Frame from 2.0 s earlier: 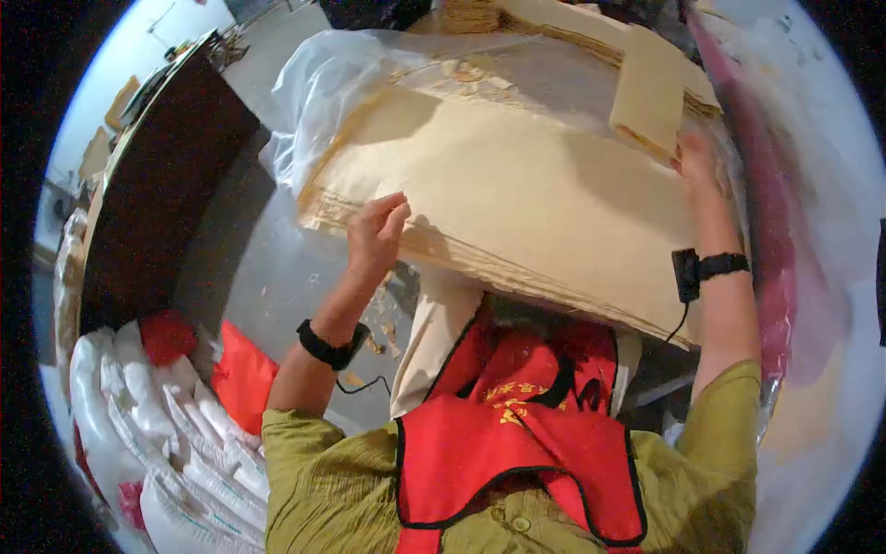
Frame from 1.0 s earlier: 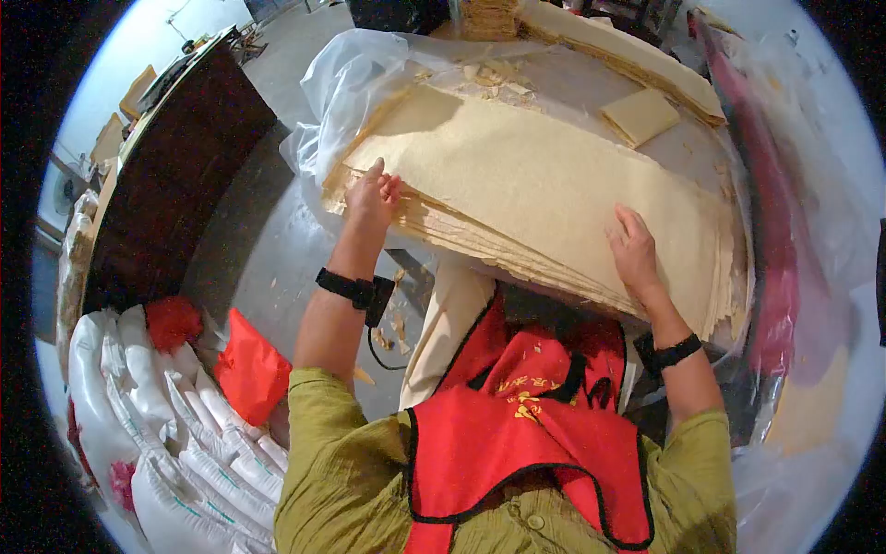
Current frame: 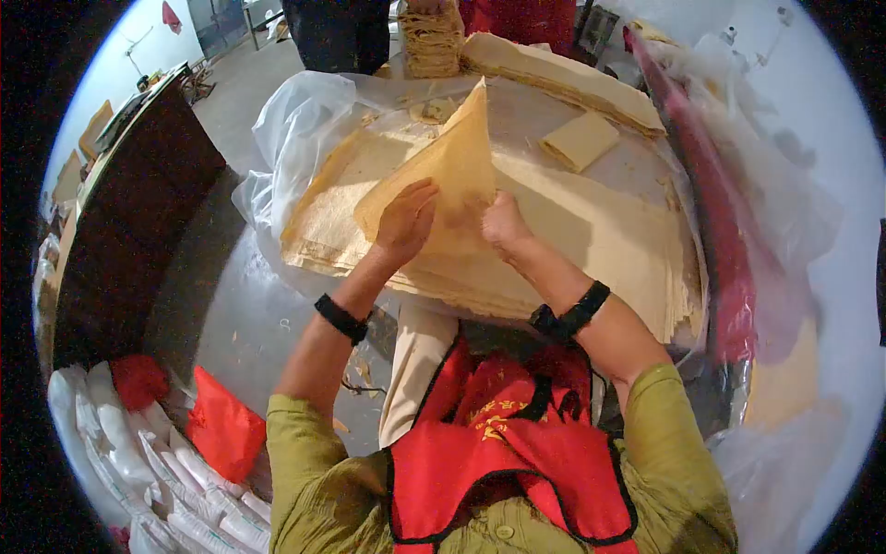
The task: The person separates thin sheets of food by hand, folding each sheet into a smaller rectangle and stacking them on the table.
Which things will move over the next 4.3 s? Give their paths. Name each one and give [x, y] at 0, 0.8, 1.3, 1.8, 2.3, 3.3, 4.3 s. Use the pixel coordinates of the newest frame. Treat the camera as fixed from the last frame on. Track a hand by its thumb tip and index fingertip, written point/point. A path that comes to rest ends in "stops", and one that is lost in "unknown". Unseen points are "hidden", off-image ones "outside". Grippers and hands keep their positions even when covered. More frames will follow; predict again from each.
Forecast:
thin yellow tofu skin sheet: [464, 187] [565, 233] [572, 233] [591, 231] [589, 238] [587, 236] [593, 242]
left hand: [428, 201]/[432, 190] [513, 234]/[494, 216] [513, 208]/[508, 216] [517, 209]/[527, 231] [512, 209]/[521, 227] [525, 222]/[531, 234] [552, 231]/[565, 211]
right hand: [466, 203]/[462, 196] [616, 280]/[614, 269] [590, 277]/[618, 243] [549, 262]/[552, 244] [711, 258]/[747, 241] unknown

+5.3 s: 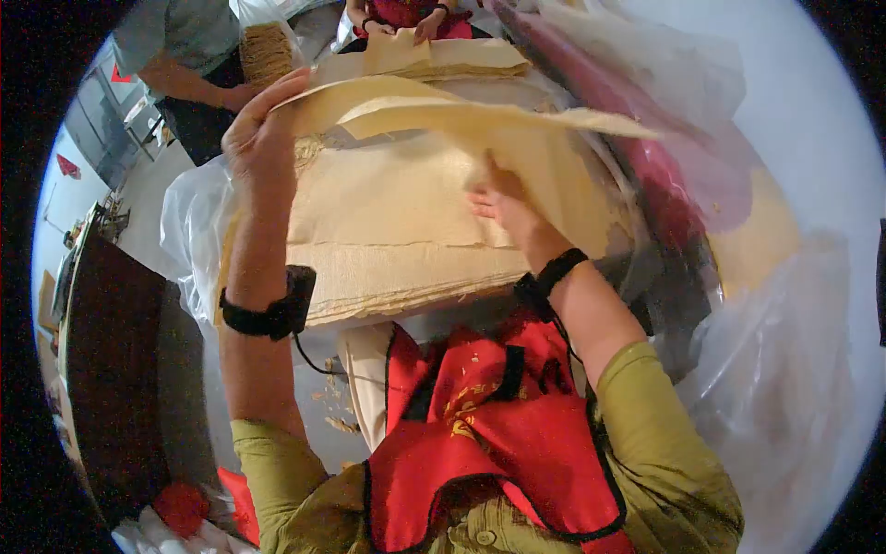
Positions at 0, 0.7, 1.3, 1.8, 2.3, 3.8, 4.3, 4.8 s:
thin yellow tofu skin sheet: [457, 122] [426, 235] [416, 239] [388, 226] [380, 237] [421, 245] [424, 246] [418, 174]
left hand: [289, 102]/[300, 80] [368, 296]/[360, 256] [439, 330]/[440, 305] [408, 294]/[407, 283] [320, 282]/[325, 295] [394, 241]/[377, 237] [391, 238]/[394, 242] [349, 185]/[365, 190]
right hand: [484, 161]/[474, 175] [532, 223]/[525, 229] [513, 228]/[508, 225] [431, 190]/[427, 189] [378, 254]/[389, 209] [429, 231]/[438, 193] [435, 256]/[435, 249] [457, 212]/[466, 220]

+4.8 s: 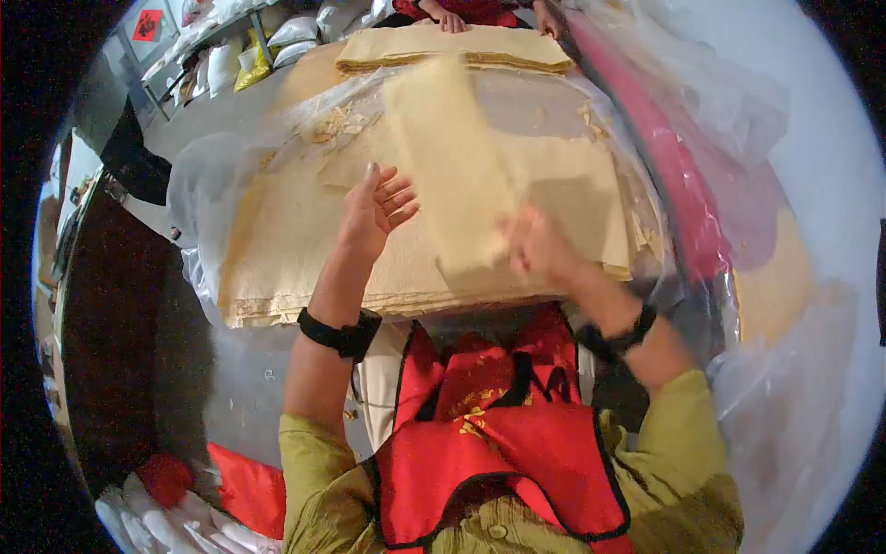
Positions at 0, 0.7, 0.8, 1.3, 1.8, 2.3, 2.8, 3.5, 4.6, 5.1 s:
thin yellow tofu skin sheet: [450, 166] [512, 99] stops
thin yellow tofu skin sheet: [540, 187] [491, 177] [492, 175] [460, 223] [499, 208] [495, 187] [486, 205] [513, 210] [431, 199] [386, 193]
left hand: [379, 175]/[396, 181] [393, 152]/[392, 168] [395, 150]/[392, 165] [297, 255]/[302, 244] [456, 250]/[459, 236] [488, 241]/[472, 229] [385, 215]/[384, 218] [420, 182]/[418, 194] [418, 254]/[403, 230] [371, 171]/[389, 191]
right hand: [499, 222]/[505, 231] [506, 242]/[514, 212] [506, 244]/[514, 213] [470, 311]/[470, 271] [602, 237]/[611, 220] [593, 215]/[597, 217] [518, 246]/[538, 207] [477, 351]/[470, 315] [559, 195]/[563, 190] [410, 197]/[406, 184]

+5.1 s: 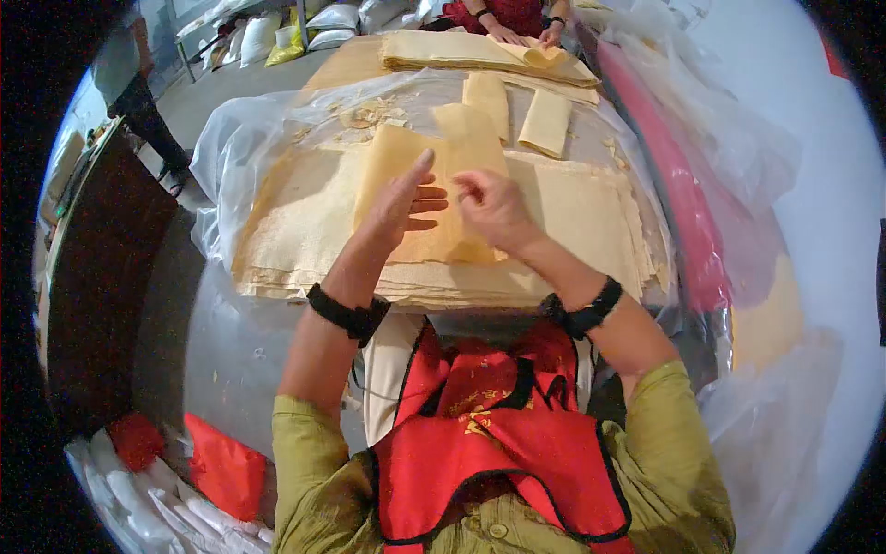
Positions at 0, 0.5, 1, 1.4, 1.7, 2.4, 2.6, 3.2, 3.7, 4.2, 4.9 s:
thin yellow tofu skin sheet: [440, 187] [429, 195] [427, 215] [445, 209] [448, 223] [455, 216] [455, 243] [468, 82] [465, 96] stops
thin yellow tofu skin sheet: hidden [540, 212] [540, 212] [540, 212] [540, 212] [540, 212] [540, 212] [540, 212] [540, 212] [426, 219] [436, 197]
left hand: [430, 163]/[438, 186] [383, 188]/[369, 185] [402, 210]/[403, 209] [481, 206]/[463, 178] [486, 200]/[476, 180] [458, 196]/[452, 194] [451, 206]/[450, 207] [343, 212]/[351, 211] [275, 266]/[282, 265] [274, 237]/[274, 248] [293, 118]/[302, 117]
right hand: [461, 195]/[458, 182] [437, 213]/[454, 177] [455, 233]/[465, 192] [455, 223]/[450, 208] [471, 211]/[462, 204] [499, 228]/[511, 206] [492, 259]/[489, 255] [512, 127]/[503, 135] [494, 221]/[492, 211] stops

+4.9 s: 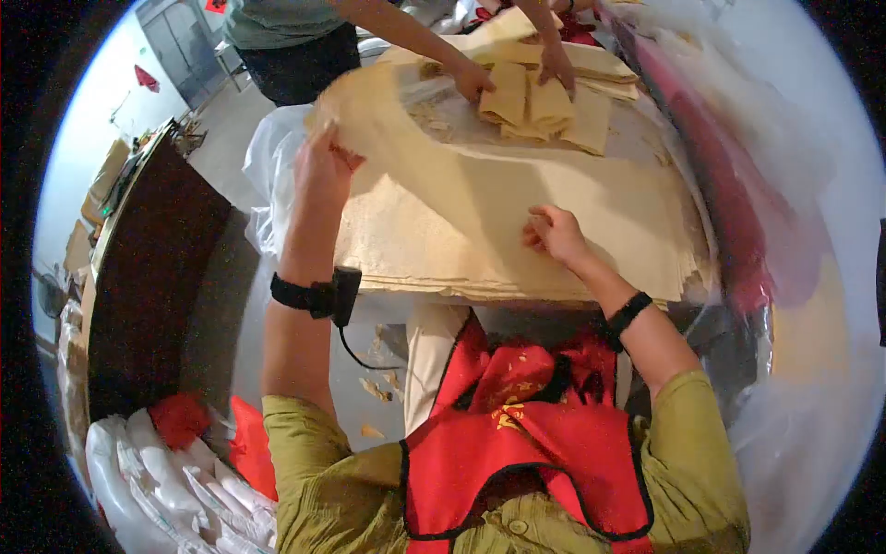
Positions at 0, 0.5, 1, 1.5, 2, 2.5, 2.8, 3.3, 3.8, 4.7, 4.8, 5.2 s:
thin yellow tofu skin sheet: [478, 194] [537, 199] [543, 214] [554, 203] [627, 195] [654, 173] [761, 154] [684, 61] [496, 207] [460, 218] [458, 218] [427, 216]
left hand: [335, 124]/[344, 122] [580, 223]/[567, 220] [478, 222]/[471, 225] [492, 182]/[495, 197] [483, 236]/[470, 232] [416, 236]/[412, 230] [393, 231]/[384, 228] [467, 241]/[464, 230] [437, 256]/[444, 251] [486, 312]/[478, 265] [487, 308]/[476, 263] [515, 277]/[491, 244]
right hand: [531, 220]/[529, 212] [516, 347]/[508, 335] [533, 281]/[547, 238] [518, 230]/[523, 222] [686, 164]/[679, 155] [826, 83]/[820, 87] unknown

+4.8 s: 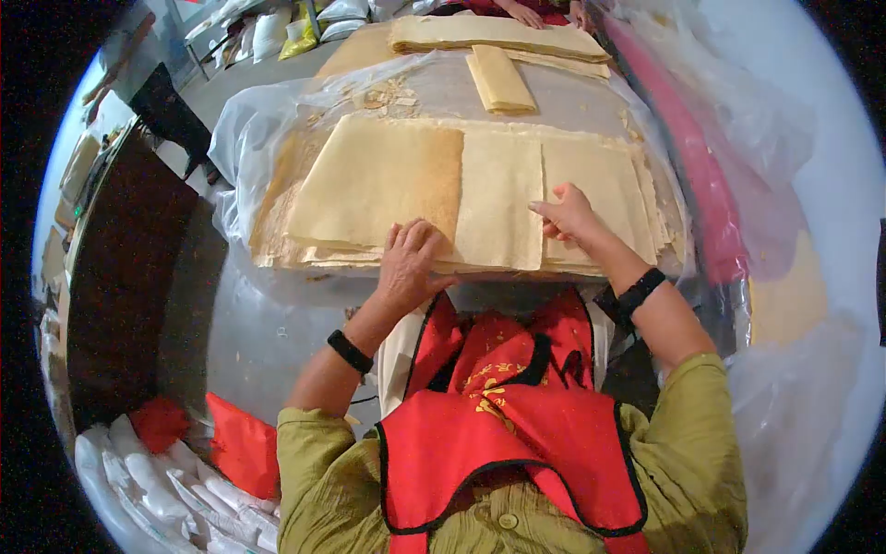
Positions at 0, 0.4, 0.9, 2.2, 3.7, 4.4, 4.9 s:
thin yellow tofu skin sheet: [422, 191] [395, 188] [367, 183] [436, 194] [441, 206] [451, 96] [451, 96]
thin yellow tofu skin sheet: [581, 170] [581, 170] [581, 170] [581, 170] [581, 170] [581, 170] [525, 184]
left hand: [454, 281]/[442, 236] [481, 248]/[457, 215] [347, 212]/[353, 210] [459, 215]/[442, 175] [390, 142]/[401, 148] [528, 251]/[522, 218] [533, 253]/[536, 229]
right hand: [536, 204]/[555, 194] [509, 177]/[510, 180] [384, 214]/[393, 172] [456, 218]/[447, 203] [479, 223]/[479, 227] [639, 208]/[638, 214] [632, 256]/[638, 242]

